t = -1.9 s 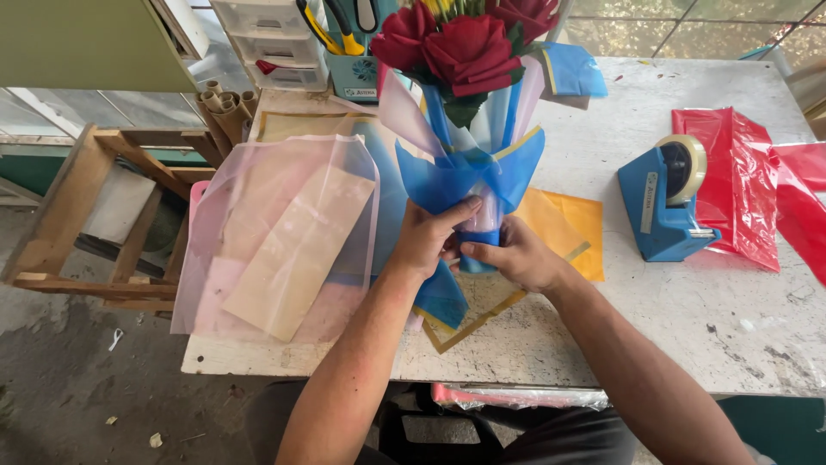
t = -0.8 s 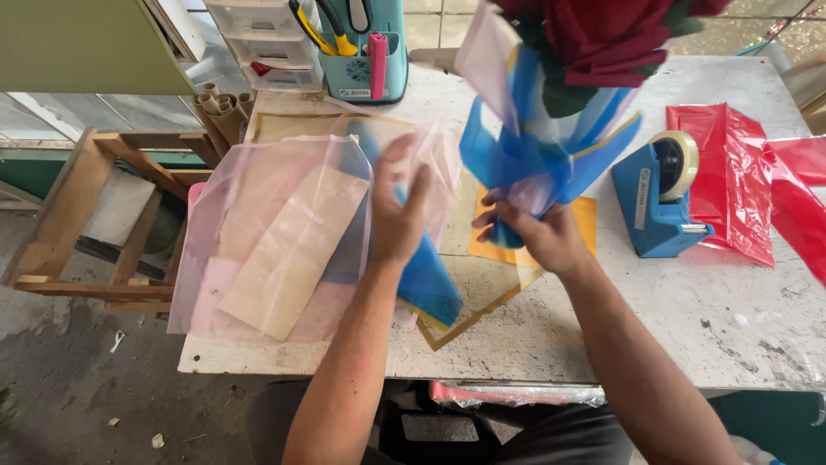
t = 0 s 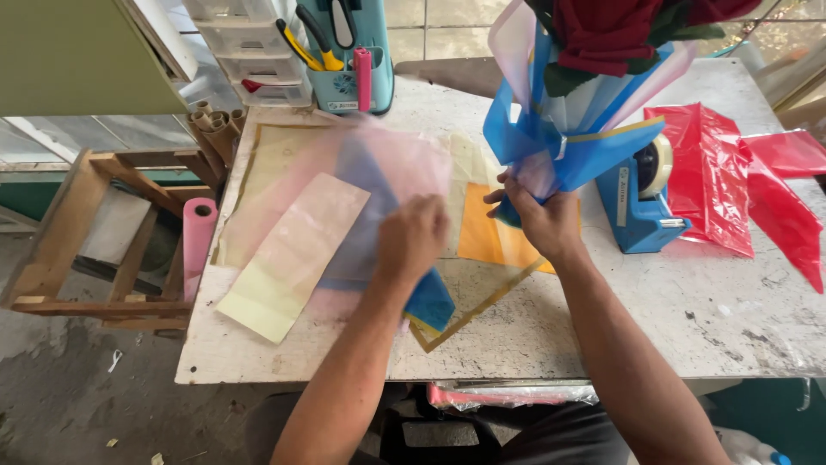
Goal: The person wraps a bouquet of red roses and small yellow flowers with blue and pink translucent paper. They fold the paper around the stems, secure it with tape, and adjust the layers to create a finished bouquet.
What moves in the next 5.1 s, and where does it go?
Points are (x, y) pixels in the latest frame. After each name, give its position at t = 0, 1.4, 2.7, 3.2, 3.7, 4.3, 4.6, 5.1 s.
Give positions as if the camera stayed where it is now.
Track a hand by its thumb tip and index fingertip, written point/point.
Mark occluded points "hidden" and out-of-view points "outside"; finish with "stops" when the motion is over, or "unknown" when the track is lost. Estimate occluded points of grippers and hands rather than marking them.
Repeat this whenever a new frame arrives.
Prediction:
bouquet of red roses in blue wrap: (581, 103) (440, 166) (432, 173) (437, 169) (432, 184) (430, 188) (430, 188) (470, 201)
translucent pink wrapping sheet: (374, 207) (442, 235) (435, 204) (429, 210) (429, 212) (428, 217) (427, 215) (473, 227)
left hand: (442, 208)/(437, 213) (390, 179)/(347, 139) (361, 176)/(337, 157) (362, 186)/(333, 151) (332, 157)/(306, 148) (342, 185)/(319, 167) (347, 186)/(321, 164) (370, 174)/(345, 156)
right hand: (510, 179)/(510, 172) (461, 236)/(454, 229) (452, 245)/(445, 232) (452, 242)/(454, 258) (435, 261)/(470, 274) (511, 181)/(540, 158) (503, 180)/(517, 180) (555, 181)/(556, 192)

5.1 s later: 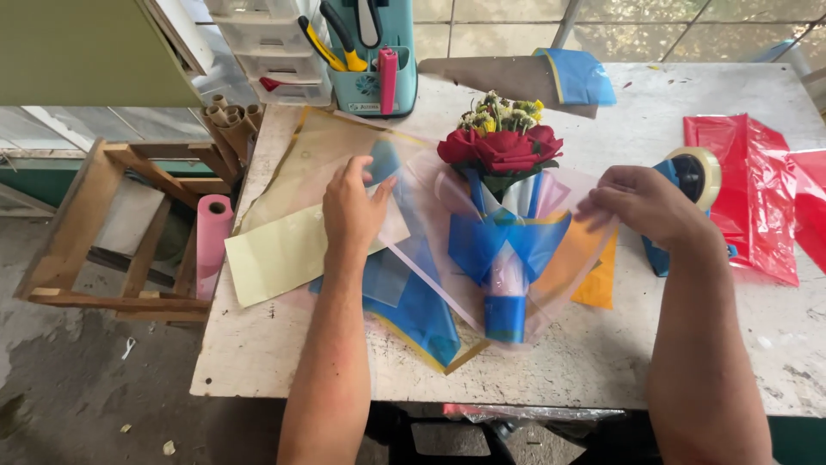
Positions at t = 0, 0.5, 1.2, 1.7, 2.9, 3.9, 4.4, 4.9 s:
left hand: (396, 181)/(370, 161) (447, 221)/(458, 205) (470, 282)/(493, 195) (439, 221)/(406, 160) (388, 187)/(365, 161) (412, 187)/(391, 150) (412, 235)/(426, 196) (424, 197)/(416, 190)
right hand: (596, 194)/(596, 205) (606, 174)/(609, 187) (591, 218)/(594, 186) (555, 344)/(556, 301) (583, 285)/(594, 258) (598, 196)/(615, 178) (593, 210)/(571, 197) (584, 217)/(579, 212)

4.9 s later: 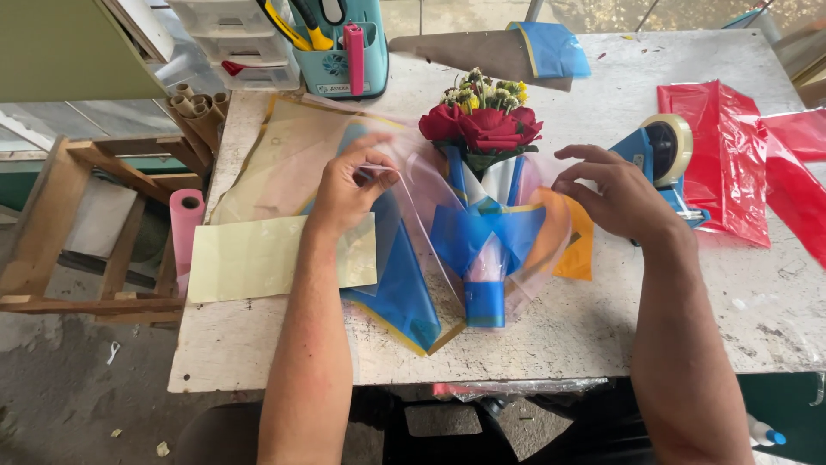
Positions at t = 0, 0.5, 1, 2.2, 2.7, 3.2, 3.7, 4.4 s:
left hand: (401, 177)/(392, 171) (405, 178)/(393, 133) (408, 184)/(407, 153) (538, 236)/(516, 196) (503, 208)/(495, 202) (503, 212)/(495, 202) (551, 281)/(535, 238) (512, 303)/(494, 297)
right hand: (563, 191)/(558, 186) (545, 174)/(548, 165) (555, 172)/(552, 163) (542, 185)/(553, 181) (552, 177)/(565, 171) (541, 176)/(549, 161) (540, 177)/(550, 165) (547, 171)/(554, 155)

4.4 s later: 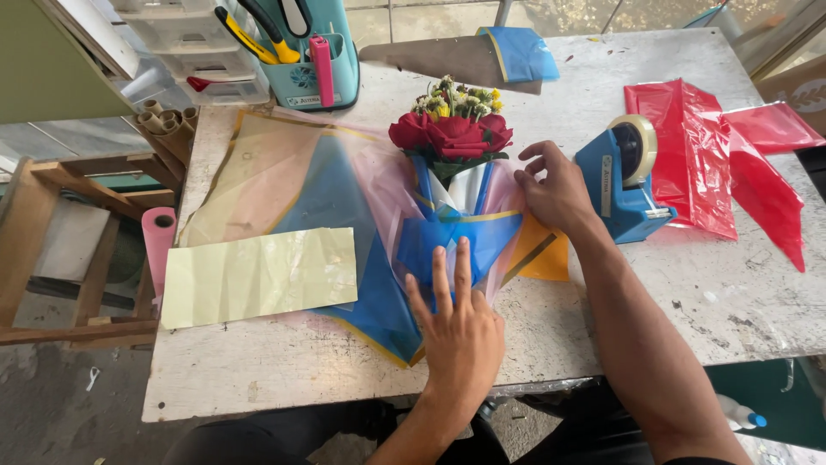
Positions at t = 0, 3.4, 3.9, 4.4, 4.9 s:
right hand: (518, 173)/(525, 156) (512, 165)/(519, 157) (509, 166)/(516, 159) (478, 198)/(481, 191) (409, 257)/(408, 210)

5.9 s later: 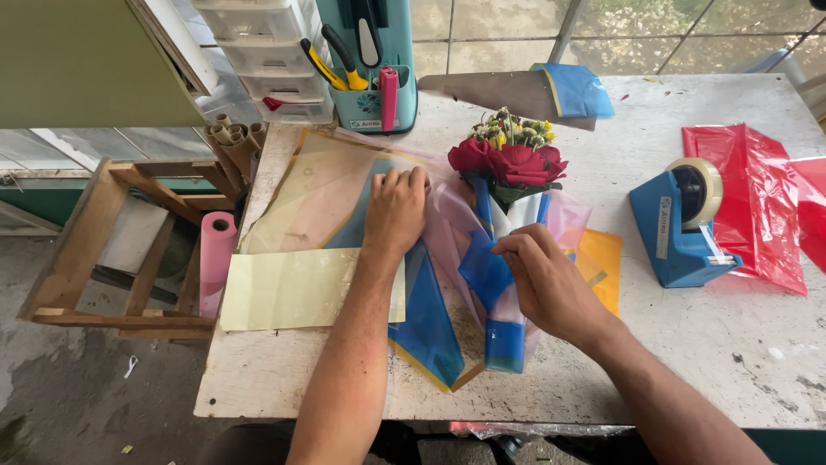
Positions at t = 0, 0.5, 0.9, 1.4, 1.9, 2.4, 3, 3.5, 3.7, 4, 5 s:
left hand: (426, 187)/(422, 187) (419, 186)/(421, 173) (428, 199)/(431, 184) (429, 199)/(431, 171) (428, 203)/(432, 166) (429, 195)/(429, 164) (433, 203)/(425, 157) (436, 209)/(419, 153) (433, 202)/(415, 152) (426, 196)/(410, 150) (418, 187)/(408, 156)
right hand: (509, 260)/(498, 248) (552, 234)/(547, 217) (592, 222)/(590, 198) (571, 220)/(567, 198) (511, 262)/(504, 240) (526, 245)/(513, 242) (503, 262)/(496, 241) (446, 337)/(458, 293) (457, 339)/(458, 303) (542, 249)/(547, 224) (510, 373)/(507, 335)

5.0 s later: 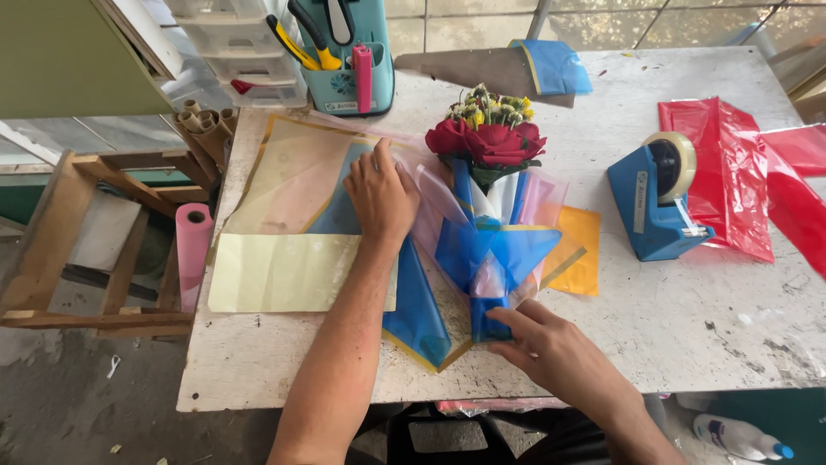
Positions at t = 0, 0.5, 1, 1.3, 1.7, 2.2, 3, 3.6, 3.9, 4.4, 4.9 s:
left hand: (399, 170)/(387, 139) (387, 163)/(380, 137) (429, 173)/(429, 147) (440, 181)/(440, 178) (439, 180)/(435, 184) (396, 169)/(392, 162) (413, 192)/(402, 157) (416, 177)/(416, 171) (417, 177)/(417, 154) (556, 353)/(519, 313) (530, 330)/(497, 299)
right hand: (494, 348)/(490, 312) (496, 354)/(499, 332) (522, 215)/(519, 191) (506, 195)/(497, 186) (504, 200)/(498, 201) (512, 196)/(502, 200) (559, 193)/(547, 179) (561, 208)/(554, 201) (562, 204)/(560, 197) (561, 200)/(560, 191) (557, 196)/(558, 189)

